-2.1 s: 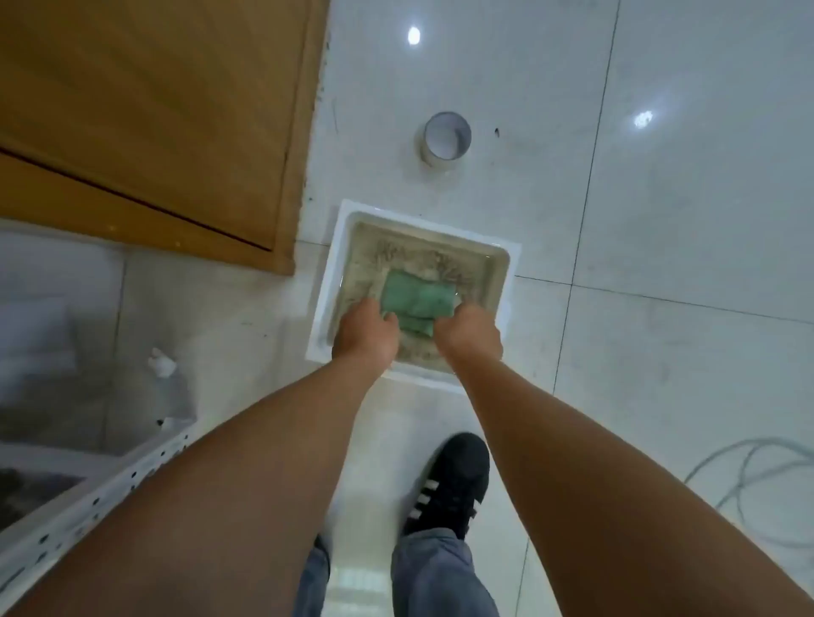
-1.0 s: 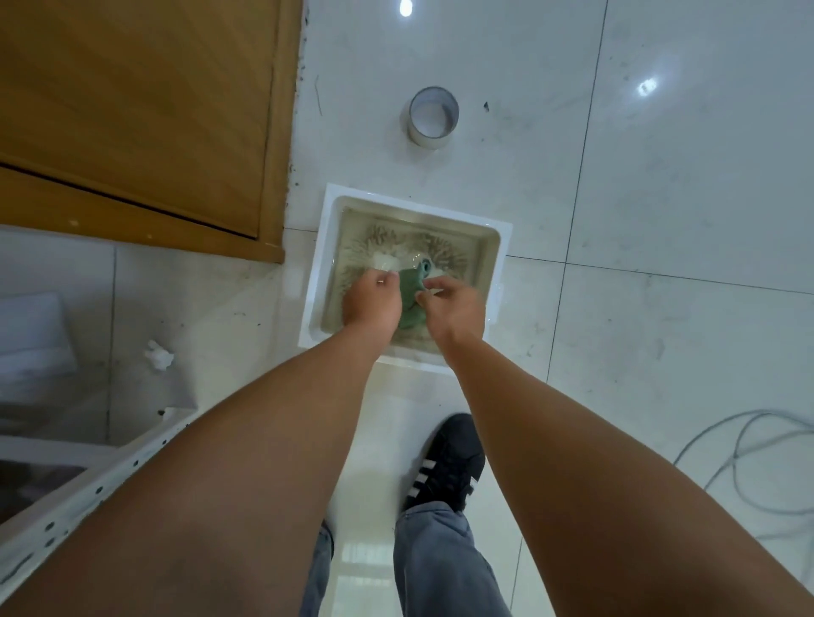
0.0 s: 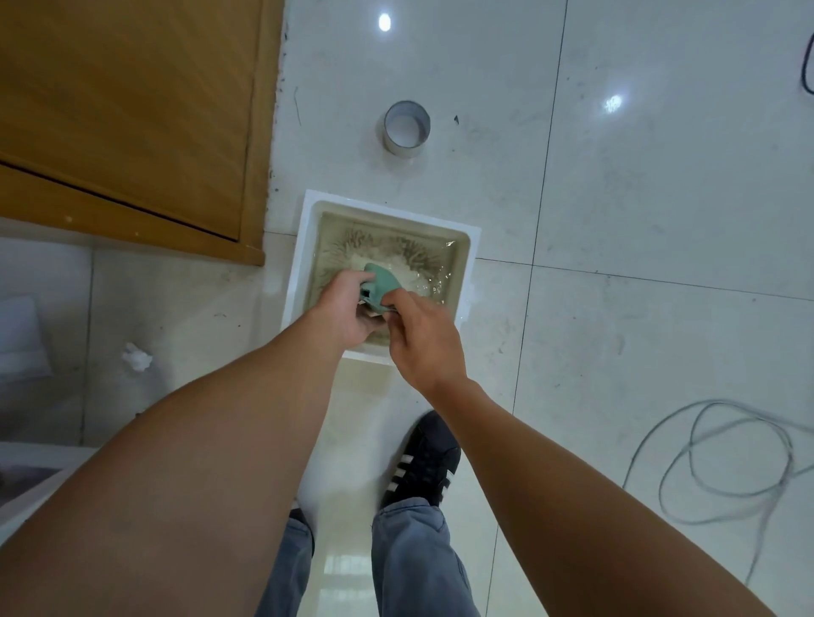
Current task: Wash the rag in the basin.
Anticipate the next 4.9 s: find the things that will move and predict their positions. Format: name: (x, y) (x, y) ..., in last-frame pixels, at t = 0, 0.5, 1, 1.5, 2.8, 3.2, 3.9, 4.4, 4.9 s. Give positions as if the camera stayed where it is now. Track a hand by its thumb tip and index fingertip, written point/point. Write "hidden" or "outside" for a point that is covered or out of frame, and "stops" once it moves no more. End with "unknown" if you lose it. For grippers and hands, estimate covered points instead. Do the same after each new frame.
green rag: (379, 288) (381, 284) (377, 287) hidden (380, 315) (386, 318) (383, 328) (378, 315) (389, 264)
left hand: (376, 281)/(387, 285) (370, 292)/(388, 280) (356, 295)/(374, 279) (376, 246)/(384, 270) (380, 270)/(375, 298) (379, 252)/(390, 275) (370, 263)/(371, 280) (364, 243)/(377, 272) (396, 242)/(380, 238)
right hand: (397, 316)/(387, 306) (406, 272)/(401, 266) (388, 276)/(388, 286) (393, 254)/(384, 281) (394, 282)/(386, 311) (383, 273)/(379, 294) (381, 291)/(383, 305) (381, 265)/(377, 295) (403, 254)/(400, 237)

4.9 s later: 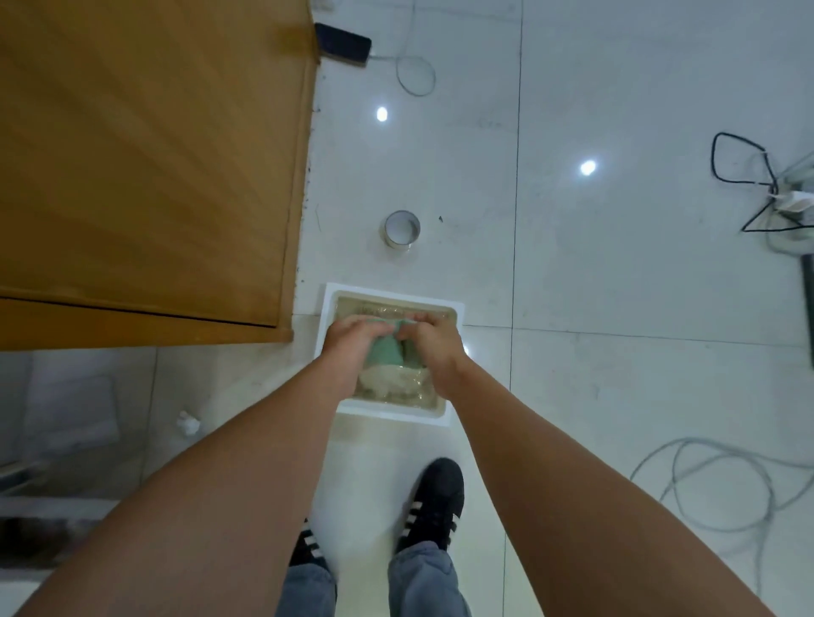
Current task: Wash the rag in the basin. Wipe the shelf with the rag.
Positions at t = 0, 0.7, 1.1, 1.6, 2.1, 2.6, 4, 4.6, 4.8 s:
green rag: (392, 346) (439, 371) hidden hidden hidden hidden hidden hidden hidden
left hand: (396, 331)/(384, 327) (439, 360)/(416, 335) unknown
right hand: (401, 339)/(398, 327) (445, 370)/(454, 341) unknown

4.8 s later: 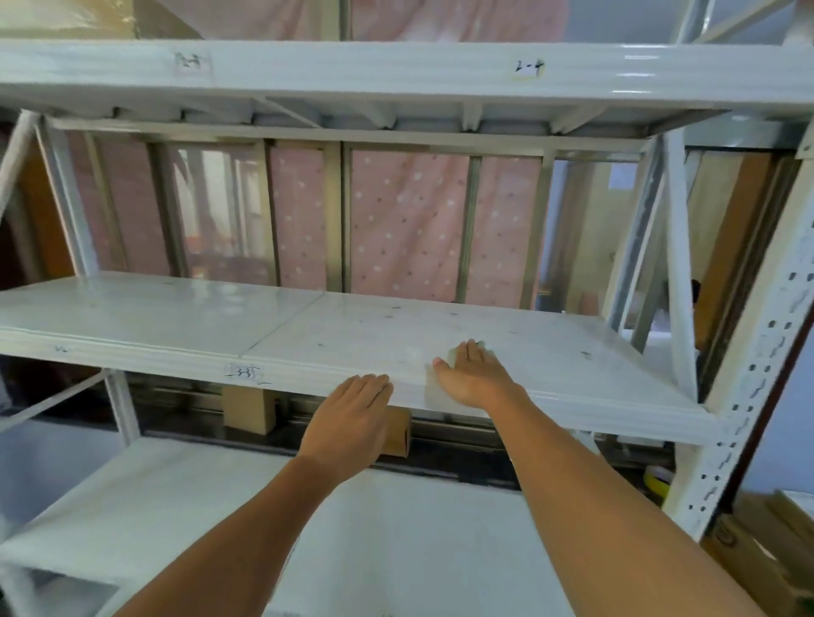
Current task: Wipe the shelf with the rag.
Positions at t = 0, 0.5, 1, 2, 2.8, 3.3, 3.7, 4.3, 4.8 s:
green rag: (467, 354) (329, 340) (253, 330) (143, 311) outside outside outside outside outside
left hand: (376, 421)/(384, 390) (236, 399)/(255, 365) (162, 387)/(181, 359) (2, 367)/(23, 340) outside outside outside outside outside
right hand: (437, 357)/(463, 339) (289, 345)/(328, 326) (208, 338)/(256, 318) (82, 321)/(144, 303) outside outside outside outside outside

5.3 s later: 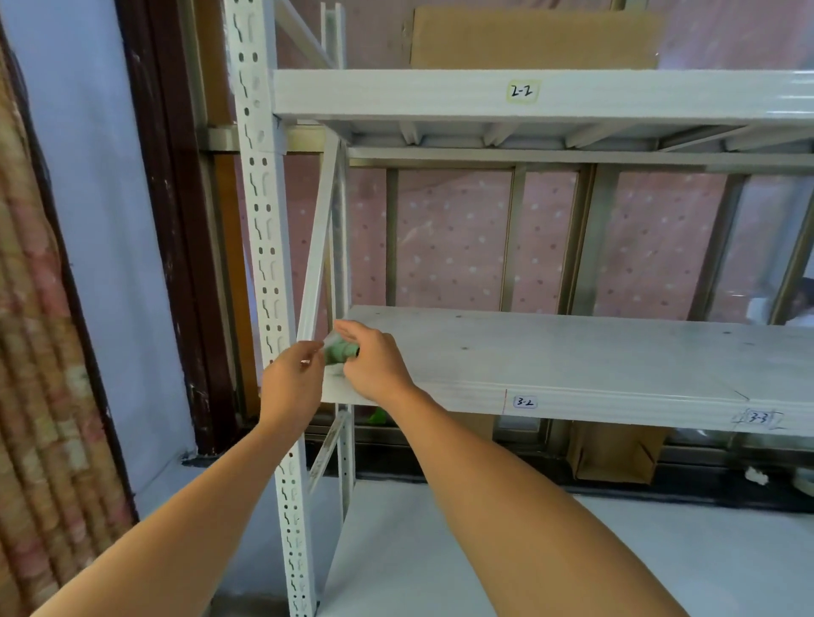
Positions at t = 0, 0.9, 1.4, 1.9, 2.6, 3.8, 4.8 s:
green rag: (338, 349) (336, 335) (333, 341) (351, 329) (390, 331) (585, 345) hidden
left hand: (322, 349)/(327, 340) (336, 311)/(341, 311) (333, 319)/(329, 319) (344, 327)/(343, 329) (386, 335)/(387, 338) (583, 353)/(575, 349) (707, 355)/(697, 356)
right hand: (356, 365)/(341, 320) (409, 311)/(401, 301) (413, 309)/(402, 300) (425, 320)/(415, 313) (482, 321)/(468, 320) (730, 343)/(706, 328) outside

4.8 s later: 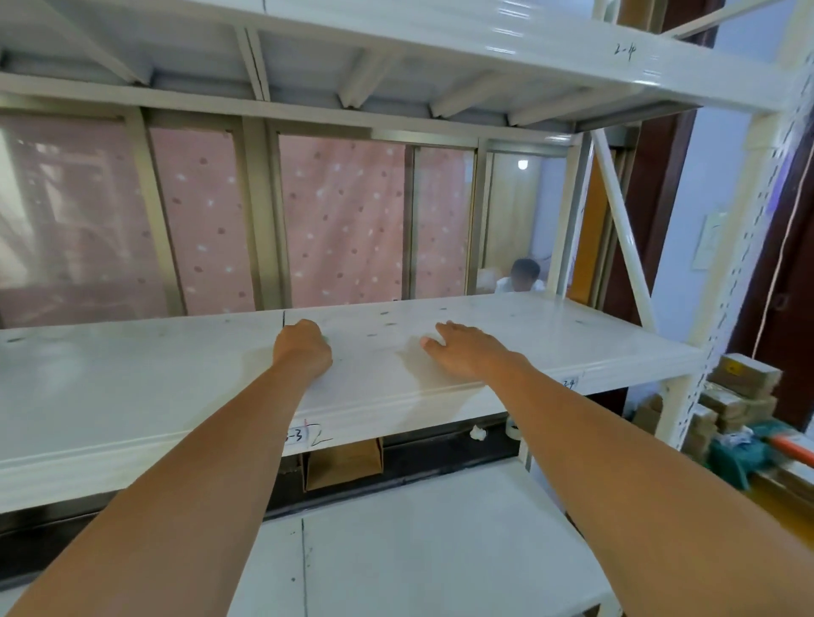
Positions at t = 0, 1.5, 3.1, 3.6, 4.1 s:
green rag: hidden (544, 316) hidden hidden (585, 304)
left hand: (314, 349)/(312, 350) (549, 325)/(536, 321) unknown
right hand: (423, 338)/(438, 323) (621, 290)/(602, 285) (619, 270)/(603, 266) (608, 273)/(592, 282) (589, 294)/(588, 301)

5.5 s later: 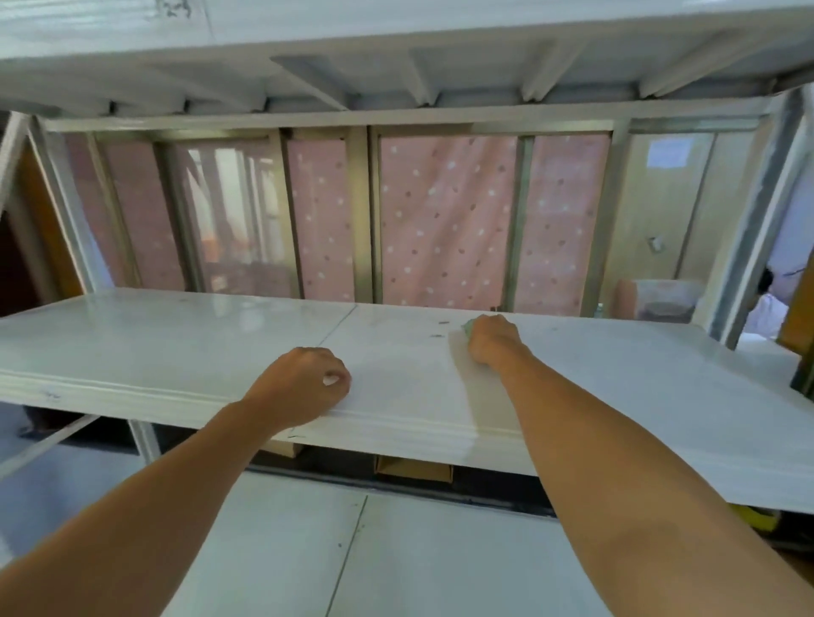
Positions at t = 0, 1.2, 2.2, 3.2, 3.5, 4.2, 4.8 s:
green rag: (472, 329) (271, 314) (93, 300) (1, 292) (48, 275) hidden hidden
left hand: (348, 379)/(349, 381) (170, 358)/(181, 366) outside outside outside outside outside
right hand: (485, 339)/(479, 334) (271, 318)/(281, 317) (89, 310)/(102, 307) (11, 286)/(4, 291) (51, 273)/(54, 273) (74, 288)/(91, 281) (107, 288)/(120, 281)

